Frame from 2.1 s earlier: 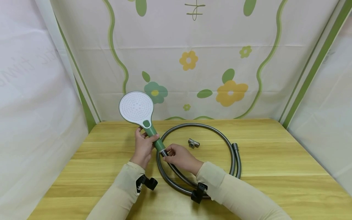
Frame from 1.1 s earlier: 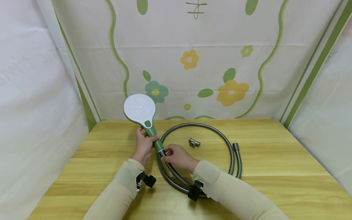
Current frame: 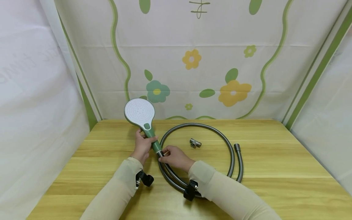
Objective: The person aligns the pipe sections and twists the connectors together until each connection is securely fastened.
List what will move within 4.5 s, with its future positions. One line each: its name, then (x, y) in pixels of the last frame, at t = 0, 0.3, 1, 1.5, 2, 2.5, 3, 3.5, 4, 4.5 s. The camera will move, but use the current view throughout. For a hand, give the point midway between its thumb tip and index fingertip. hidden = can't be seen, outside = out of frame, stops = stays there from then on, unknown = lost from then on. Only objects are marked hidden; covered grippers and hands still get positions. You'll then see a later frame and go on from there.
green and white shower head: (144, 122) (145, 122) (146, 125) (146, 126) (146, 128) (146, 128) stops
left hand: (148, 133) (149, 134) (149, 137) (149, 138) (150, 139) (150, 139) (150, 139) (150, 140) stops

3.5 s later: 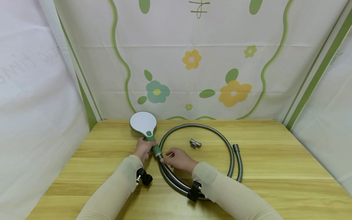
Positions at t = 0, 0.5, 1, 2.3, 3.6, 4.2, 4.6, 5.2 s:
right hand: (163, 160) (163, 160) (163, 160) (165, 159) (165, 159) (169, 159) (171, 159) (176, 159)

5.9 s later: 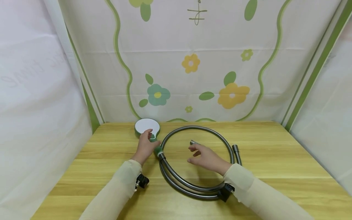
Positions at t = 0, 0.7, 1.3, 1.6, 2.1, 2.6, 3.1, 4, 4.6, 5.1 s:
left hand: (156, 136) (161, 135) (163, 133) (164, 130) (170, 125) (177, 123) (183, 121) (190, 121) (192, 124) (195, 128)
right hand: (188, 155) (200, 152) (208, 152) (212, 151) (216, 149) (217, 147) (222, 144) (230, 143) (234, 143) (238, 144)

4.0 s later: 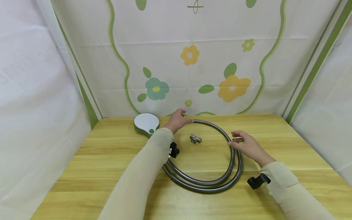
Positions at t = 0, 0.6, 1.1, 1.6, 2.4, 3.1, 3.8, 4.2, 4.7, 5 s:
left hand: (190, 116) (191, 119) (195, 123) (196, 126) (195, 133) (196, 137) (197, 140) (197, 140) (197, 139) (197, 137)
right hand: (231, 138) (235, 137) (239, 139) (240, 140) (239, 141) (238, 142) (237, 143) (238, 144) stops

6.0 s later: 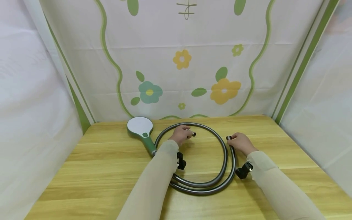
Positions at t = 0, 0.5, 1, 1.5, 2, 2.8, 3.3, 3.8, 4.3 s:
small metal T-shaped connector: (192, 134) (192, 134) (192, 133) (193, 130) (193, 128) (192, 123) (195, 121) stops
left hand: (191, 131) (191, 130) (192, 127) (192, 124) (192, 123) (193, 118) (197, 116) stops
right hand: (231, 142) (230, 140) (228, 138) (224, 134) (221, 132) (216, 129) (214, 128) (213, 129) (210, 129)

